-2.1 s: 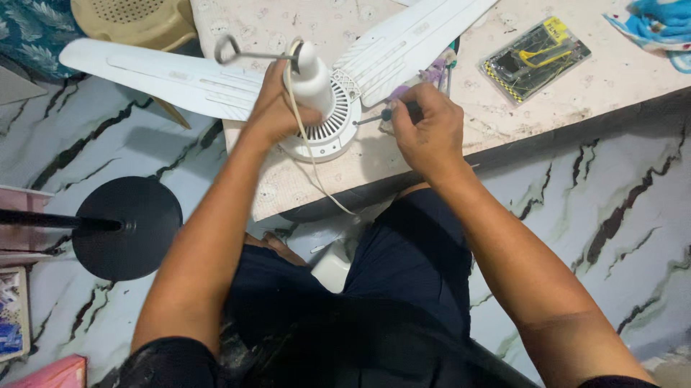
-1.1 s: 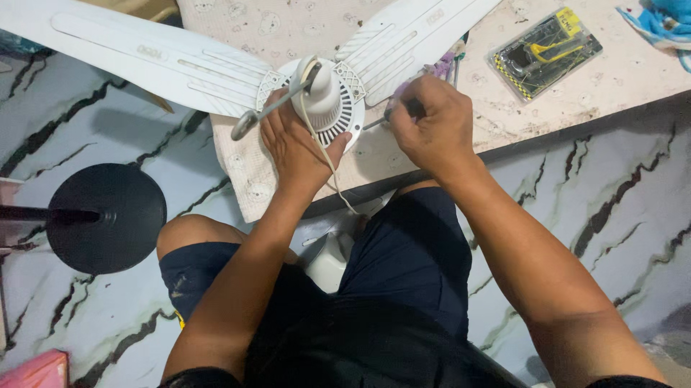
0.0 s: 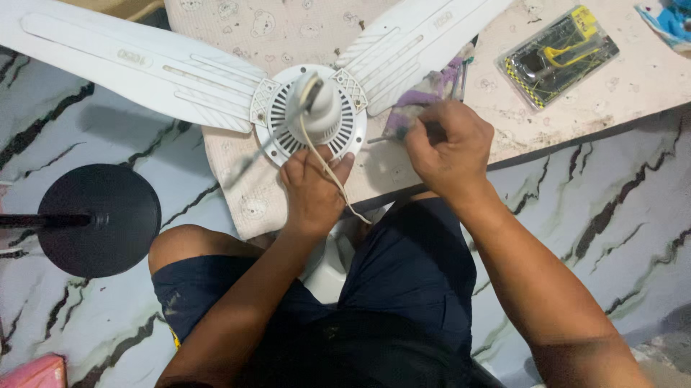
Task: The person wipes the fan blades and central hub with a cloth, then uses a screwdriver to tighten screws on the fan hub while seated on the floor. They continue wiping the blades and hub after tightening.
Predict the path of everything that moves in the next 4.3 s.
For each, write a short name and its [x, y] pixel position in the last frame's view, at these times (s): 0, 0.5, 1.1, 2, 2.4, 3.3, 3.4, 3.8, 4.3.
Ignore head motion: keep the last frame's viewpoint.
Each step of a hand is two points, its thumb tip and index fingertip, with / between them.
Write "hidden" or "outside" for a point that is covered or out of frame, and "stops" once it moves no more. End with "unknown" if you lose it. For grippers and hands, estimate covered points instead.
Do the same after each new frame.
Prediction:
dark teal-handled screwdriver: [402, 134] [398, 137] [384, 139] [387, 102] [388, 112] [390, 112] [390, 112] [390, 111] [398, 105]
left hand: [346, 172]/[353, 159] [350, 176]/[347, 172] [347, 174]/[345, 172] [349, 178]/[350, 169] [342, 163]/[345, 151] [354, 161]/[305, 124] [362, 173]/[328, 133] [352, 177]/[341, 137] [350, 108]/[288, 59]
right hand: [417, 117]/[424, 121] [411, 124]/[417, 128] [390, 133]/[399, 134] [396, 93]/[404, 96] [395, 99]/[406, 104] [397, 103]/[410, 106] [397, 101]/[409, 104] [399, 101]/[408, 103] [406, 92]/[418, 95]

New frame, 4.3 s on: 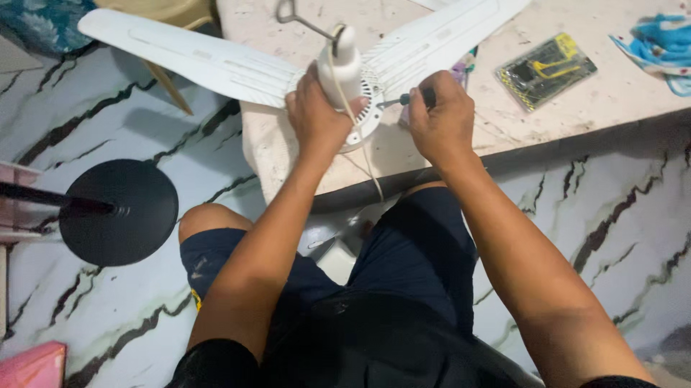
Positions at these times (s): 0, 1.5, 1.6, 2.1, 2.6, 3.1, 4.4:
dark teal-handled screwdriver: [407, 99] [403, 80] [402, 79] [398, 80] [397, 77] [384, 66] [385, 55]
left hand: [367, 104]/[320, 60] [356, 108]/[321, 72] [356, 107]/[321, 72] [356, 104]/[320, 69] [356, 106]/[323, 72] [347, 113]/[311, 80] [362, 107]/[310, 69]
right hand: [414, 89]/[424, 91] [409, 73]/[417, 74] [409, 73]/[416, 72] [406, 74]/[413, 73] [400, 72]/[407, 67] [392, 35]/[390, 2] [403, 23]/[382, 49]

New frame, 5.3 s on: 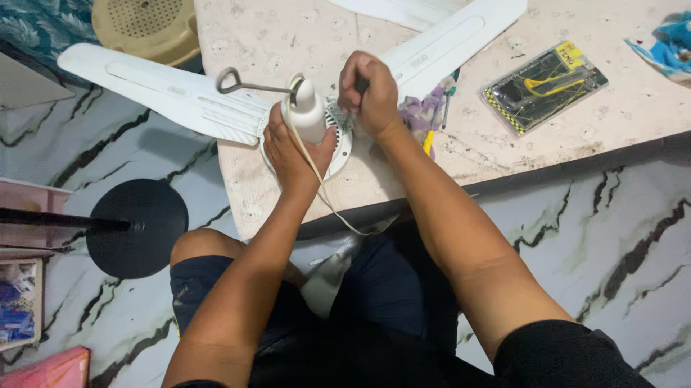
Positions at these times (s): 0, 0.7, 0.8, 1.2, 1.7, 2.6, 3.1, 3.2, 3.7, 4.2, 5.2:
dark teal-handled screwdriver: [360, 86] [360, 82] [360, 86] [348, 95] [349, 102] [346, 104] hidden hidden hidden [352, 107] [354, 114]
right hand: [363, 60]/[351, 83] [363, 59]/[354, 59] [367, 61]/[359, 60] [342, 56]/[353, 60] [362, 92]/[356, 88] [345, 90]/[356, 84] [346, 92]/[346, 89] [340, 91]/[338, 84] [355, 98]/[351, 94] [364, 97]/[360, 95] [366, 97]/[370, 95]

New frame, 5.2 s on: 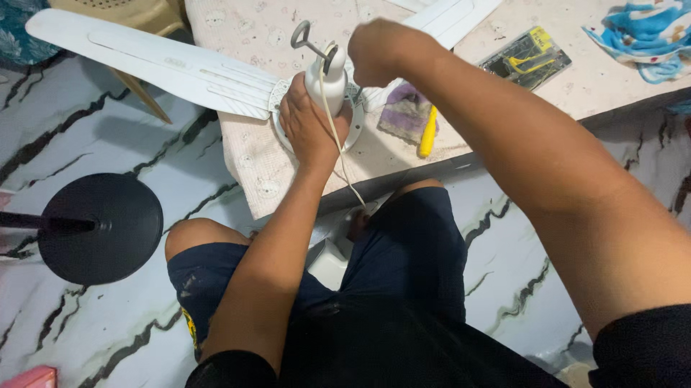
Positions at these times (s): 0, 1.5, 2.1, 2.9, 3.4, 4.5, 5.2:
dark teal-handled screwdriver: [361, 91] [355, 77] [393, 94] [396, 95] [398, 90] [382, 107] [400, 118]
left hand: [346, 105]/[303, 74] [343, 108]/[304, 74] [342, 99]/[295, 67] [339, 103]/[295, 75] [339, 107]/[294, 79] [345, 102]/[292, 71] [346, 112]/[294, 63]
right hand: [375, 72]/[376, 71] [374, 87]/[368, 86] [387, 95]/[387, 88] [388, 100]/[390, 94] [386, 104]/[391, 92] [388, 103]/[386, 84] [397, 112]/[399, 95]

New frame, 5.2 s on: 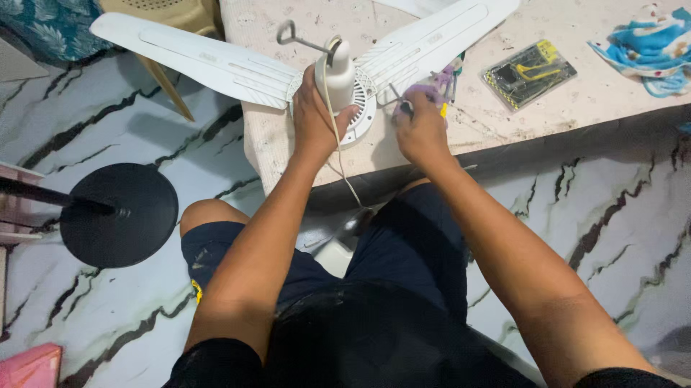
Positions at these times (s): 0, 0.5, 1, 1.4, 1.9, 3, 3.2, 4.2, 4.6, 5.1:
dark teal-handled screwdriver: [404, 105] [407, 128] [381, 143] [381, 143] [381, 143] [381, 143] [381, 143] [381, 143] hidden hidden
purple and white cloth: [432, 89] [432, 89] [425, 98] [441, 84] [405, 74] [413, 98] [412, 99] [409, 99] [412, 96] [398, 122]
left hand: [357, 111]/[314, 63] [344, 119]/[304, 74] [341, 127]/[306, 89] [336, 128]/[311, 85] [337, 127]/[310, 85] [338, 124]/[311, 84] [339, 124]/[311, 84] [337, 121]/[313, 82] [337, 118]/[317, 77] [311, 52]/[313, 44]
right hand: [404, 114]/[407, 100] [396, 128]/[398, 110] [408, 122]/[431, 92] [443, 84]/[455, 80] [406, 76]/[413, 62] [373, 109]/[365, 95] [372, 117]/[367, 96] [371, 110]/[367, 98] [361, 109]/[363, 90] [372, 45]/[373, 37]

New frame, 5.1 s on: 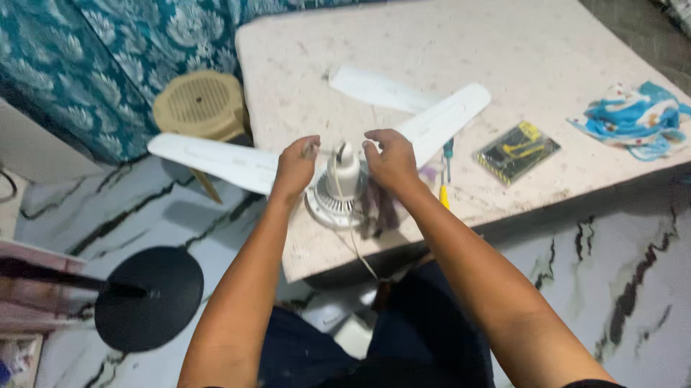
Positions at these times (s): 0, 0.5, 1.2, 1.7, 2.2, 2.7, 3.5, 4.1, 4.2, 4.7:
purple and white cloth: [387, 205] [387, 205] [387, 205] [387, 205] [387, 205] [387, 205] [387, 205] [387, 205] [387, 205] [417, 186]
loose white fan blade: [387, 92] [387, 92] [387, 92] [401, 98] [387, 97] [383, 73] [491, 169] [410, 210] [403, 210] [381, 202]
left hand: [315, 149]/[317, 140] [339, 109]/[332, 104] [349, 95]/[328, 82] [345, 86]/[319, 82] [313, 91]/[312, 95] [305, 63]/[309, 58] [370, 121]/[350, 82] [358, 266]/[347, 220] [354, 271]/[340, 226] [354, 269]/[329, 227]
right hand: [366, 143]/[368, 135] [355, 102]/[357, 97] [355, 93]/[357, 88] [356, 101]/[358, 93] [331, 108]/[330, 98] [337, 93]/[334, 88] [428, 152]/[419, 137] [375, 249]/[373, 241] [372, 255]/[369, 247] [401, 208]/[400, 198]

